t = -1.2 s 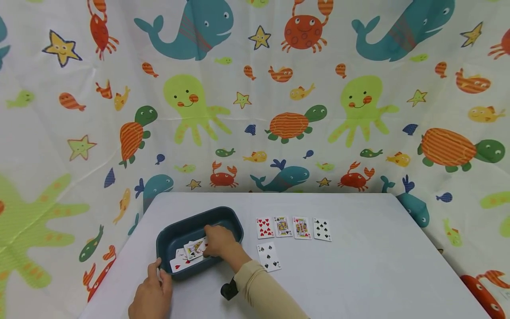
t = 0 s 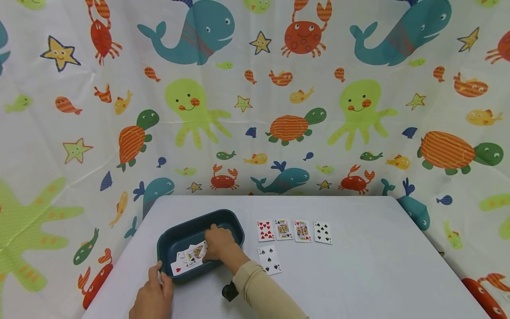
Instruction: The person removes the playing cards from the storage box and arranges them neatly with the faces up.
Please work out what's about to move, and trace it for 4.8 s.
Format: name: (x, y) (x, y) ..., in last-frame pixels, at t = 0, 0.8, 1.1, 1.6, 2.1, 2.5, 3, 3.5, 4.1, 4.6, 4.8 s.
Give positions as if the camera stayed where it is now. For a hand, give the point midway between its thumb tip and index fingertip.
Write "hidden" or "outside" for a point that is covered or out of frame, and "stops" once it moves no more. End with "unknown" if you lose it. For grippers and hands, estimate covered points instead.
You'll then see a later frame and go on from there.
two of diamonds playing card: hidden hidden hidden hidden (203, 241) (203, 237) (205, 238) (222, 247) (253, 256) (275, 257) (280, 255)
right hand: (200, 253) (201, 255) (201, 250) (201, 249) (198, 245) (197, 241) (198, 238) (217, 239) (248, 253) (272, 253) (277, 252)

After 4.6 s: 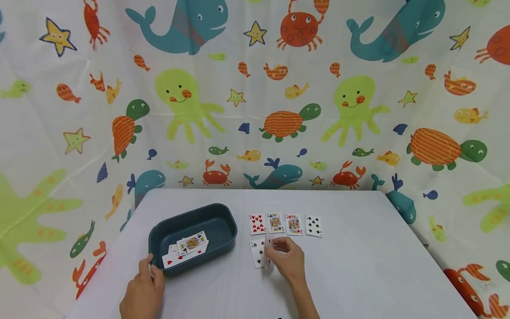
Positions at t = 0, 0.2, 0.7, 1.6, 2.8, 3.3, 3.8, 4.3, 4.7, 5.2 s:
two of diamonds playing card: (268, 251) (273, 249) (280, 246) (280, 248) (283, 252) stops
right hand: (264, 246) (269, 246) (276, 245) (277, 245) (235, 232) (208, 230) (190, 228) (181, 231) (179, 237) (179, 243)

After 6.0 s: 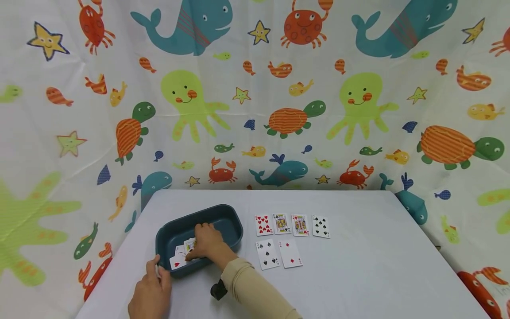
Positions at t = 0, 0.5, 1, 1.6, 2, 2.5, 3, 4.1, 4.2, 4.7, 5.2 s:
queen of spades playing card: (193, 245) (192, 243) (193, 243) (192, 239) (192, 235) (196, 235) (210, 242) (252, 259) (258, 262) (280, 269) (298, 268)
right hand: (186, 246) (185, 244) (185, 245) (184, 241) (184, 237) (188, 235) (203, 242) (244, 261) (248, 263) (274, 272) (292, 272)

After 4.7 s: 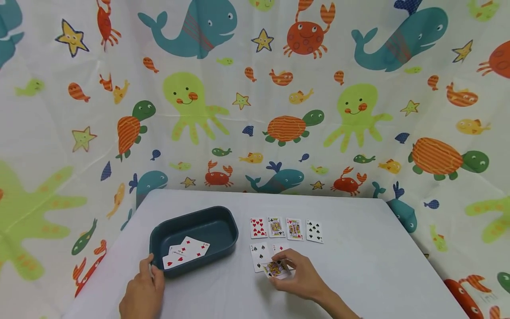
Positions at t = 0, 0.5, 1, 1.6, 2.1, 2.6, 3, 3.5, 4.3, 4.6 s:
queen of spades playing card: (275, 269) (293, 270) (305, 266) (305, 260) (305, 257) (304, 260) (304, 263) (306, 258) stops
right hand: (268, 273) (286, 274) (297, 270) (294, 266) (293, 259) (292, 264) (290, 270) (277, 273) (255, 230) (251, 225)

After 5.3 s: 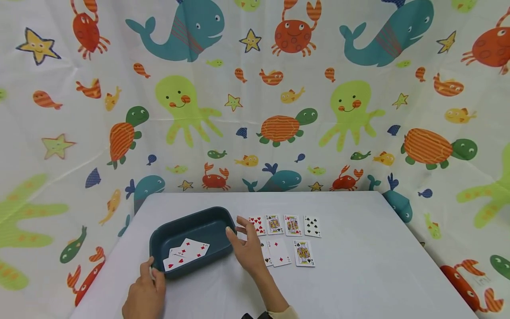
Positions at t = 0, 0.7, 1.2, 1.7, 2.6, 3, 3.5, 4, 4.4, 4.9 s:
right hand: (227, 224) (206, 223) (191, 229) (180, 238) (182, 251) (183, 252) (185, 252) (186, 249) (189, 244) (192, 241)

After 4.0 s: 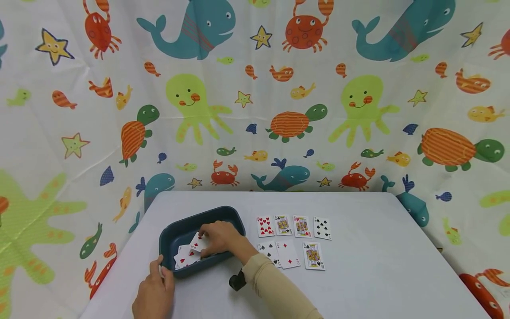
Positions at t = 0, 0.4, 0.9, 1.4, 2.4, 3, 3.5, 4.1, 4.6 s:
three of diamonds playing card: (200, 243) (202, 239) (206, 238) (216, 239) (249, 245) (278, 251) (302, 252) (324, 251) (329, 249)
right hand: (194, 247) (197, 242) (200, 240) (210, 239) (245, 242) (275, 251) (300, 254) (320, 252) (327, 252)

